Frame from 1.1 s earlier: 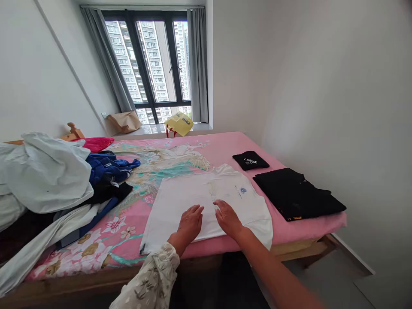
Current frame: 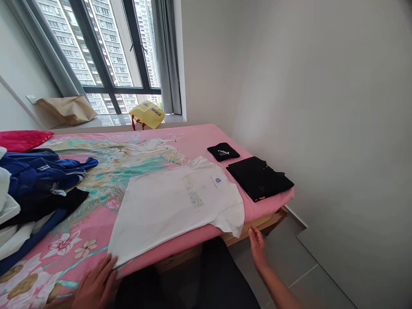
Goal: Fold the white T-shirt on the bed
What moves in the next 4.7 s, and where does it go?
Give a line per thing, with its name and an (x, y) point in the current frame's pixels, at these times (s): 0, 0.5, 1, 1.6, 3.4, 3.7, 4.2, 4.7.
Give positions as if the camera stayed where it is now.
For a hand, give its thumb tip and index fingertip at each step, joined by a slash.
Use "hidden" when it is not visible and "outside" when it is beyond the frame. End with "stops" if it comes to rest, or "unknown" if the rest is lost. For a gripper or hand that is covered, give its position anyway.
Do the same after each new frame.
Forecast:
white T-shirt: (180, 204) (180, 204) (177, 205) (176, 200) (178, 199) (176, 199) (175, 196) (178, 194)
left hand: (115, 276)/(119, 258) (109, 266)/(115, 256) (109, 270)/(113, 257) (109, 260)/(110, 254) (122, 225)/(116, 234) (117, 223)/(116, 229) (119, 222)/(117, 217) (154, 219)/(154, 210)
right hand: (249, 229)/(249, 225) (238, 223)/(237, 226) (241, 223)/(237, 228) (238, 206)/(240, 213) (222, 189)/(224, 191) (223, 184)/(224, 186) (221, 181)/(222, 178) (242, 200)/(241, 194)

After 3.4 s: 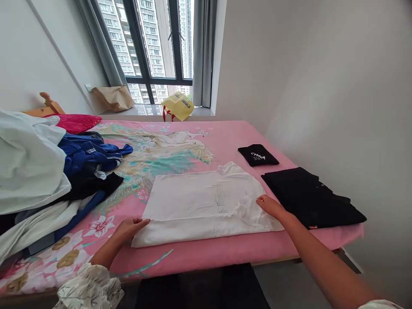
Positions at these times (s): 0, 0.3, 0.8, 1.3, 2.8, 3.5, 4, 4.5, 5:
white T-shirt: (207, 204) (207, 205) (204, 202) (204, 201) (205, 198) (204, 201) (204, 203) (203, 201) (209, 193)
left hand: (150, 220)/(144, 227) (145, 217)/(144, 222) (147, 216)/(145, 209) (180, 220)/(180, 209) (240, 202)/(234, 190) (237, 209)/(241, 208) (237, 208)/(240, 207) (235, 206)/(236, 196) (246, 186)/(249, 182)
right hand: (257, 200)/(258, 202) (260, 195)/(260, 197) (258, 192)/(259, 187) (285, 222)/(282, 212) (265, 227)/(267, 211) (262, 202)/(257, 199) (257, 192)/(256, 194) (258, 192)/(256, 193) (274, 196)/(270, 192)

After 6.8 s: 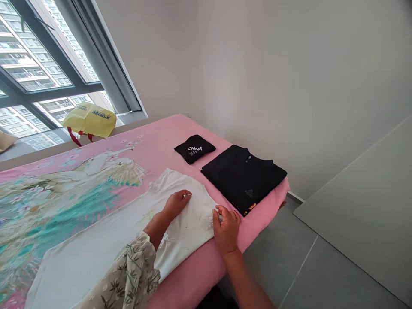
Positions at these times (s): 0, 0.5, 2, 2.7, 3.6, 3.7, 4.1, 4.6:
white T-shirt: (133, 237) (133, 238) (120, 250) (114, 262) (121, 274) (121, 274) outside outside
left hand: (190, 196)/(191, 197) (188, 206)/(181, 208) (180, 212)/(173, 217) (166, 225)/(165, 226) unknown
right hand: (216, 212)/(217, 208) (221, 213)/(218, 207) (193, 220)/(190, 207) (193, 223)/(191, 207) (196, 227)/(195, 212) (197, 227)/(195, 212) (196, 227)/(195, 212) (185, 233)/(182, 224)

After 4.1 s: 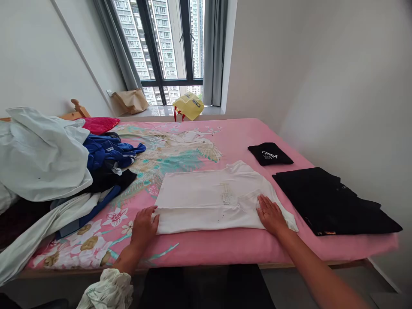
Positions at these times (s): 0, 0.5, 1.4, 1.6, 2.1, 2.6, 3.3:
left hand: (161, 214)/(161, 208) (201, 217)/(212, 213) (199, 217)/(202, 205) (211, 220)/(219, 214) (200, 219)/(205, 209) (202, 224)/(215, 215) (190, 226)/(200, 214)
right hand: (260, 208)/(260, 197) (257, 205)/(254, 198) (253, 220)/(246, 211) (266, 220)/(257, 214) (260, 224)/(253, 215) (241, 222)/(234, 216) (238, 228)/(230, 217)

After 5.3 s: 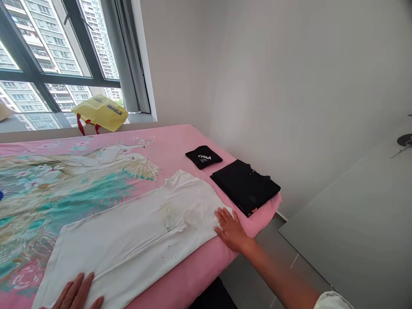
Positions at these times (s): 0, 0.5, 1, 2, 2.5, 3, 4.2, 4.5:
white T-shirt: (147, 240) (147, 240) (147, 240) (150, 250) (156, 254) (151, 257) (146, 257) (149, 254)
right hand: (217, 226)/(216, 212) (195, 240)/(191, 227) (175, 202)/(172, 202) (188, 187)/(185, 188) (202, 212)/(196, 214) (208, 215)/(197, 212) (203, 209)/(203, 210) (208, 216)/(203, 215)

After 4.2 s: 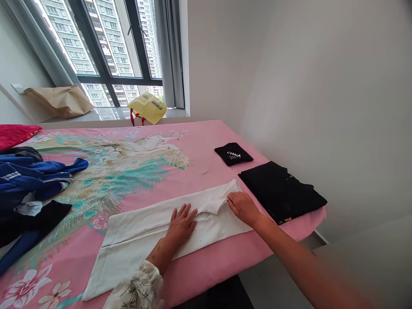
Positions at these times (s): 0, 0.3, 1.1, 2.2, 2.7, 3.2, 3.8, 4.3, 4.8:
left hand: (193, 221)/(197, 210) (194, 225)/(198, 213) (206, 207)/(213, 205) (205, 215)/(213, 207) stops
right hand: (230, 201)/(229, 202) (234, 209)/(229, 208) (243, 188)/(243, 188) (233, 183)/(231, 184) (234, 184)/(234, 183) (242, 184)/(239, 179) (239, 182)/(237, 180) (239, 182)/(237, 180) (248, 216)/(240, 210)

